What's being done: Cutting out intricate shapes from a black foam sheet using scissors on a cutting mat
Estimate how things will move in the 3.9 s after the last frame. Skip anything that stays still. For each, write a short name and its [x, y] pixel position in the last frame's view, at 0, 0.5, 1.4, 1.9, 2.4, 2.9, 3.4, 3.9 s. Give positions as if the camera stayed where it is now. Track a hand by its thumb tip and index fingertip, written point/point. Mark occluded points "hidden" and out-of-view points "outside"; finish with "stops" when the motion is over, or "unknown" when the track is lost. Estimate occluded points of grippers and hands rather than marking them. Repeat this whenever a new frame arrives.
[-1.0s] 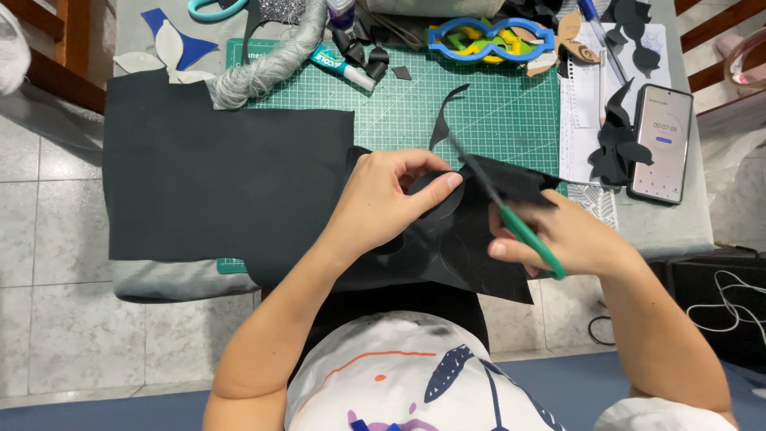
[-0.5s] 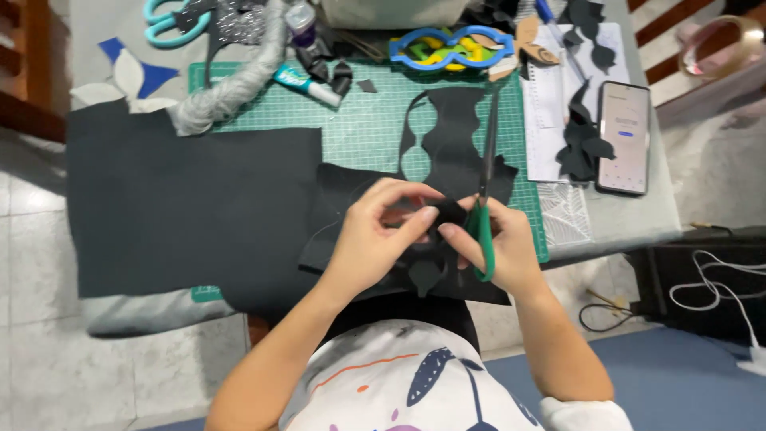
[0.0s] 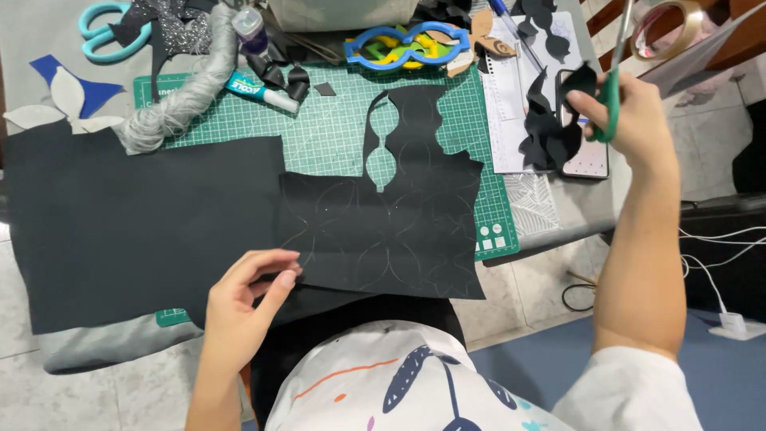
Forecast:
green-handled scissors: [614, 72] [708, 41] [564, 55] [413, 78] [560, 76] [423, 252] [424, 242] [426, 243]
black foam sheet with traced outlines: [389, 221] [389, 221] [389, 221] [385, 223] [359, 213] [310, 170] stops
black foam cut-out shape: [577, 93] [646, 89] [533, 22] stops
left hand: [291, 274]/[296, 260] [279, 292]/[286, 276] [367, 318]/[358, 274] [372, 278]/[407, 305] [305, 263]/[301, 271] [276, 79]/[273, 69] [369, 345]/[375, 351] [376, 282]/[372, 263]
right hand: [572, 96]/[592, 97] [656, 54]/[677, 68] [527, 75]/[540, 70] [408, 113]/[427, 96] [517, 133]/[530, 113] [402, 283]/[410, 267] [400, 276]/[405, 255] [401, 269]/[406, 251]

